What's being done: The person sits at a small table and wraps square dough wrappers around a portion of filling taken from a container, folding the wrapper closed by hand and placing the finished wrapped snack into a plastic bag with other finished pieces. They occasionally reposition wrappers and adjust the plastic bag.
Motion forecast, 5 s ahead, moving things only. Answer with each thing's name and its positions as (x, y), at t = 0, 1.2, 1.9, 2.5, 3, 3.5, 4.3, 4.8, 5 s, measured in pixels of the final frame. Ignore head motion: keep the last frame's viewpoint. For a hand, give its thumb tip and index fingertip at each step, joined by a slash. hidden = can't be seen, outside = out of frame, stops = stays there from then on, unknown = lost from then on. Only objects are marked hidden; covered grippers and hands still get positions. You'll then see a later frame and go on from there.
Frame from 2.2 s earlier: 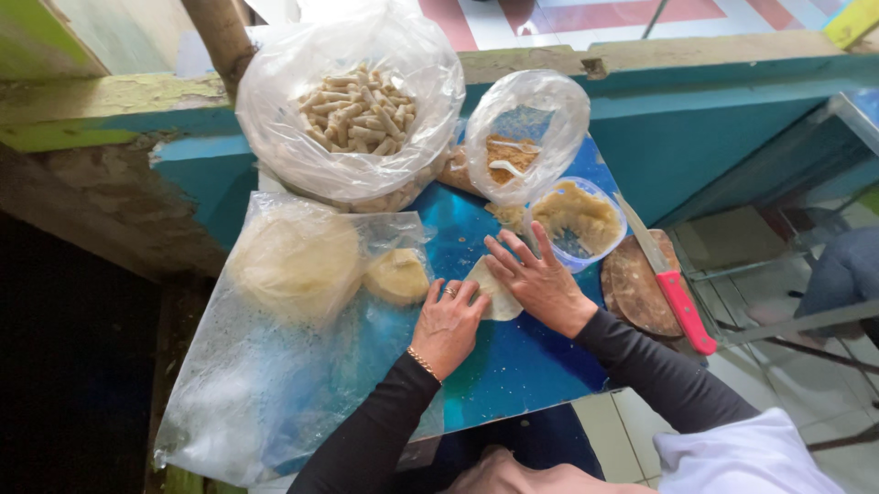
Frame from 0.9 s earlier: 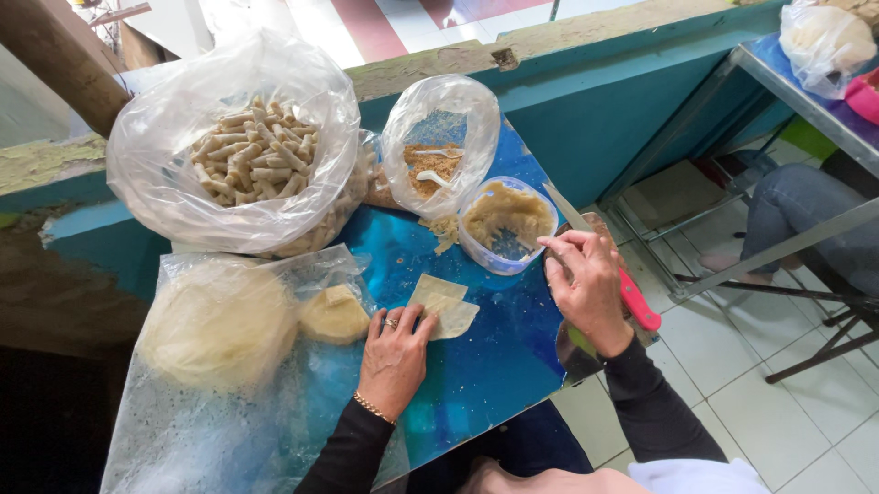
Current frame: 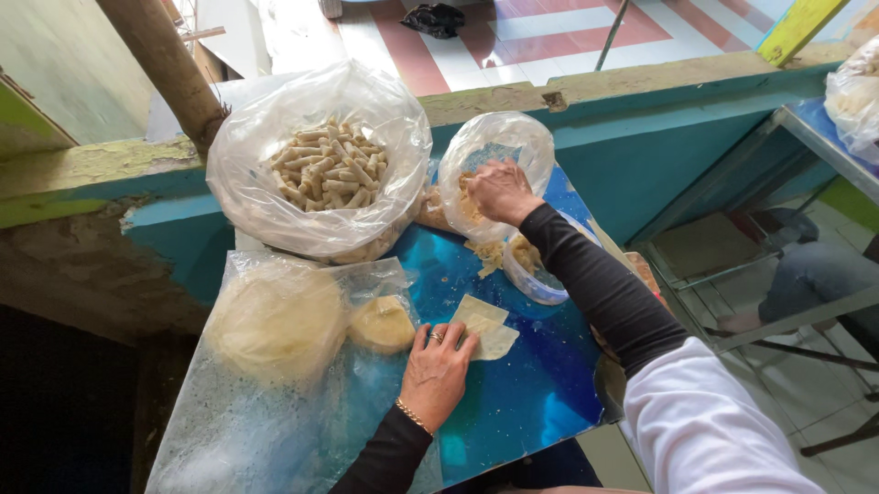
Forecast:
small white plastic spoon: hidden (501, 325) (496, 327) (504, 326) (500, 189) (488, 208) stops
left hand: (461, 358)/(471, 336) (458, 351)/(469, 329) (466, 367)/(486, 336) (458, 356)/(470, 333) (461, 358)/(469, 338) (470, 358)/(460, 353) (473, 349)/(465, 351) (472, 348)/(466, 343) (474, 352)/(469, 345)
right hand: (475, 194)/(478, 197) (517, 321)/(518, 318) (525, 322)/(508, 314) (518, 317)/(518, 317) (510, 176)/(507, 176) (515, 341)/(521, 336) (505, 336)/(511, 330) (511, 340)/(516, 331) (513, 345)/(515, 333)

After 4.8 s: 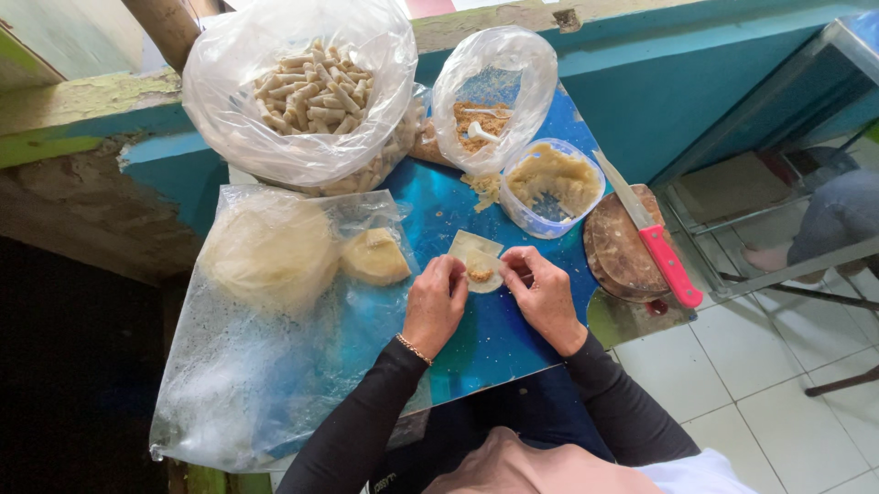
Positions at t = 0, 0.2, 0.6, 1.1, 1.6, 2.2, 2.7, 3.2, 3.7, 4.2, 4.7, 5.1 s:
small dough wrapper: (481, 274) (483, 276) (482, 275) (487, 277) (498, 290) (503, 311) (502, 309) (501, 301) stops
left hand: (463, 274)/(457, 269) (464, 278)/(459, 271) (466, 278)/(462, 266) (476, 277)/(476, 258) (483, 295)/(491, 268) (496, 326)/(497, 290) (493, 332)/(496, 310) (495, 328)/(498, 320) (498, 312)/(496, 309) stops
right hand: (502, 267)/(507, 257) (504, 271)/(506, 260) (499, 269)/(494, 257) (502, 267)/(500, 256) (518, 279)/(516, 269) (519, 323)/(516, 305) (518, 325)/(516, 304) (511, 333)/(510, 316) (504, 311)/(508, 303) (507, 309)/(508, 303) (508, 316)/(512, 309) (508, 301)/(512, 293)

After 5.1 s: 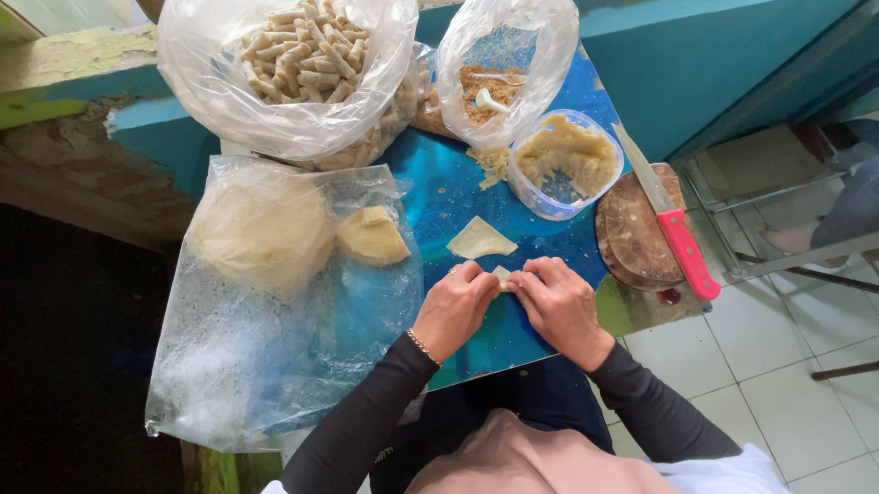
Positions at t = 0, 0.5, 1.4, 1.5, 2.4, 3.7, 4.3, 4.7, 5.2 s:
small white plastic spoon: (492, 102) (492, 102) (492, 102) (492, 102) (492, 102) (492, 102) (486, 95) (484, 91) (515, 86)
left hand: (495, 292)/(492, 290) (493, 290)/(488, 287) (456, 265)/(462, 260) (452, 266)/(457, 259) (475, 261)/(469, 247) (467, 286)/(463, 271) (467, 281)/(461, 269) (476, 287)/(477, 282) (462, 265)/(460, 258)
right hand: (510, 287)/(515, 279) (504, 294)/(512, 282) (500, 285)/(493, 261) (498, 251)/(488, 234) (500, 239)/(502, 236) (511, 251)/(473, 230) (485, 114)/(504, 103) (496, 76)/(499, 79) (530, 71)/(533, 78)

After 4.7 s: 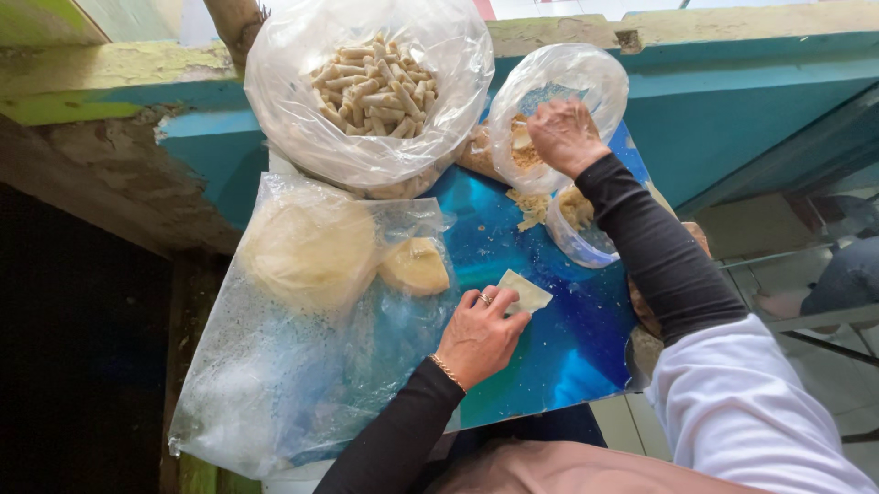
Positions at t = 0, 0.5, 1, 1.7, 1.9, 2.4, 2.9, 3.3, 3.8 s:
small white plastic spoon: (525, 140) (561, 140) (537, 283) (533, 290) (530, 295) (542, 260) (523, 138) stops
left hand: (515, 330)/(517, 324) (505, 307)/(504, 299) (501, 307)/(509, 291) (507, 315)/(513, 301) (494, 305)/(498, 295) (495, 317)/(512, 292) (490, 309)/(489, 297) stops
right hand: (540, 128)/(542, 130) (580, 129)/(580, 135) (565, 276)/(564, 274) (573, 307)/(556, 288) (569, 309)/(553, 290) (581, 266)/(568, 256) (545, 181)/(548, 173) (545, 296)/(551, 293) (541, 301)/(548, 297)

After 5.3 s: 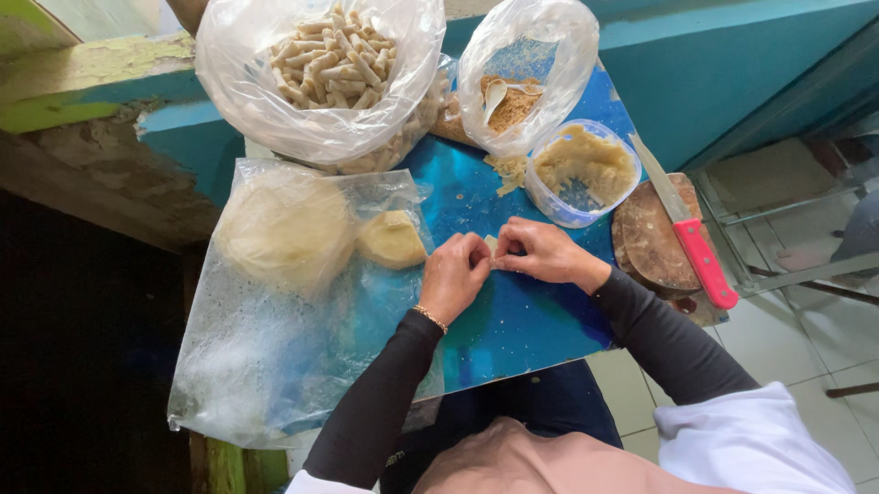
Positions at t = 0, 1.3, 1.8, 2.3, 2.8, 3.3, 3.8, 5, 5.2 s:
small dough wrapper: (492, 251) (491, 246) (479, 226) hidden hidden hidden hidden hidden hidden
left hand: (485, 258)/(482, 255) (485, 251)/(483, 251) (457, 225)/(463, 212) (353, 201)/(357, 187) (333, 197)/(339, 183) (418, 303)/(415, 296) (386, 427)/(365, 417) (394, 408)/(392, 385) (395, 399)/(393, 361)
right hand: (497, 263)/(503, 255) (503, 259)/(500, 245) (471, 259)/(479, 195) (435, 108)/(433, 103) (420, 240)/(423, 207) (459, 278)/(454, 252) (504, 442)/(500, 428) (442, 444)/(449, 448) (436, 467)/(442, 470)

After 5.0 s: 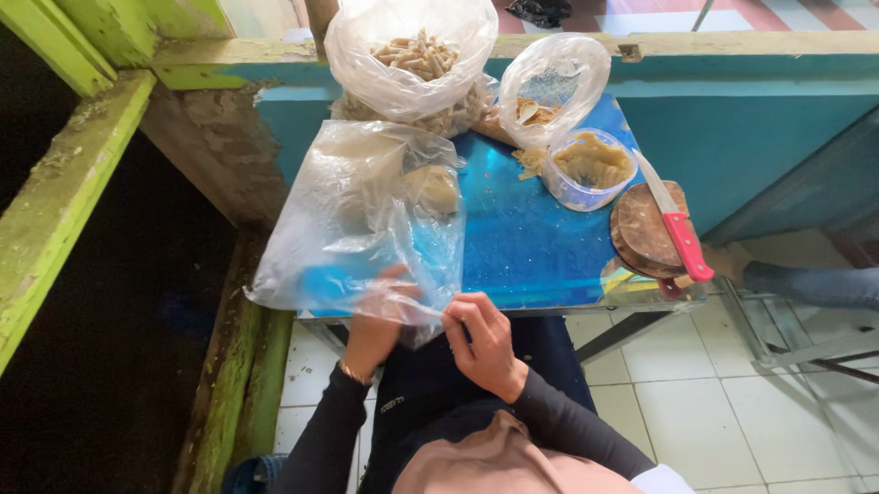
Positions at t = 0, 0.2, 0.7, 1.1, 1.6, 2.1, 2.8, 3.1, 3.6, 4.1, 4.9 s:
small stack of cut dough wrappers: (431, 191) (431, 191) (436, 192) (437, 195) (409, 245) (253, 428) (489, 152) (480, 155) stops
flat clear plastic bag of dough sheets: (364, 226) (364, 228) (359, 237) (354, 237) (347, 239) (347, 243) (340, 239) (342, 237) (343, 232) (343, 237) (357, 208)
left hand: (407, 301)/(409, 281) (406, 317)/(411, 284) (424, 181)/(425, 152) (431, 205)/(420, 171) (426, 253)/(390, 218) (261, 443)/(264, 357) (486, 140)/(454, 117) (458, 236)/(453, 208) (416, 342)/(422, 305) (435, 383)/(438, 385) (250, 223)/(249, 217)
right hand: (443, 315)/(448, 313) (433, 338)/(438, 334) (454, 333)/(455, 321) (468, 327)/(468, 318) (470, 330)/(474, 311) (439, 354)/(438, 315) (494, 145)/(493, 137) (483, 145)/(505, 140) (426, 261)/(438, 260) (421, 281)/(413, 275) (440, 255)/(430, 251)

